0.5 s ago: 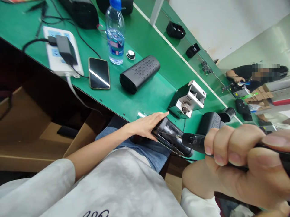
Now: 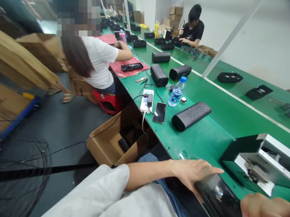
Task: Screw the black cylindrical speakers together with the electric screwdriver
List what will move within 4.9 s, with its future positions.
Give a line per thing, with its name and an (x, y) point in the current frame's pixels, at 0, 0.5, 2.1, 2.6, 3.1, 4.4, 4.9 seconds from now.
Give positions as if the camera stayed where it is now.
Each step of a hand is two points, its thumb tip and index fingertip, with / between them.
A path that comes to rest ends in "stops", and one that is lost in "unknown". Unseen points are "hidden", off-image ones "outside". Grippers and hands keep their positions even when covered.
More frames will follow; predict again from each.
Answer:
black cylindrical speaker: (218, 196) (223, 199) (234, 210) outside (231, 207) stops
left hand: (209, 211)/(227, 172) (202, 201)/(223, 170) (202, 199)/(225, 167) (208, 207)/(227, 172) (201, 199)/(225, 170) (202, 195)/(221, 165) (202, 196)/(221, 165)

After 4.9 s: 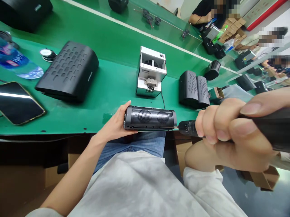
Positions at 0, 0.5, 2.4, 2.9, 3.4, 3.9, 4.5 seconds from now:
black electric screwdriver: (238, 128) hidden (289, 133) (250, 119) (251, 76) (213, 2) (243, 23)

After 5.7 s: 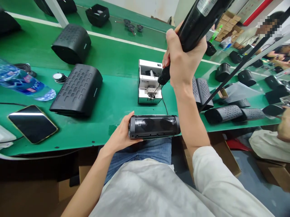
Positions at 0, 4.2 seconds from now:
black electric screwdriver: (190, 33) (197, 123)
black cylindrical speaker: (154, 127) (153, 57)
left hand: (141, 138)/(134, 112) (169, 140)/(169, 140)
right hand: (169, 28)/(176, 37) (197, 119)/(190, 117)

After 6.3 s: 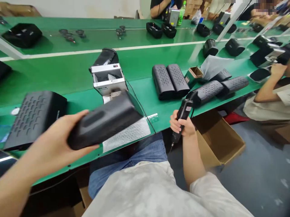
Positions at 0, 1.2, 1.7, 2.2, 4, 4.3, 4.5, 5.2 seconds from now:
black electric screwdriver: (182, 118) (196, 58) (125, 24) (66, 20) hidden hidden hidden (60, 28)
black cylindrical speaker: (106, 121) (122, 130) (118, 135) (119, 134) hidden (120, 132) (121, 133) (118, 131)
left hand: (95, 138)/(89, 110) (109, 143)/(111, 123) (112, 146)/(111, 132) (118, 146)/(100, 125) unknown
right hand: (178, 119)/(175, 118) (172, 26)/(171, 34) (97, 5)/(104, 3) (20, 19)/(71, 33) unknown

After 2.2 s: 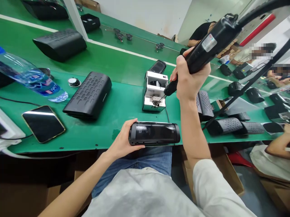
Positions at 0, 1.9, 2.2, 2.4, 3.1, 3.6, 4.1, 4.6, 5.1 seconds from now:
black electric screwdriver: (199, 56) hidden hidden (183, 54) (191, 58) (186, 81) (184, 72) (180, 86) (213, 67)

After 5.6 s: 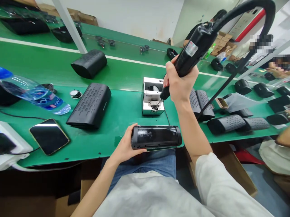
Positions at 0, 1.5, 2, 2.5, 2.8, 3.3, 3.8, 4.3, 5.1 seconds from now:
black electric screwdriver: (189, 57) hidden (210, 81) (190, 55) (188, 52) (175, 62) (180, 67) (179, 73) (226, 97)
black cylindrical speaker: (157, 137) (181, 133) (155, 138) stops
left hand: (145, 148)/(138, 125) (211, 110)/(210, 80) (145, 146)/(139, 124) stops

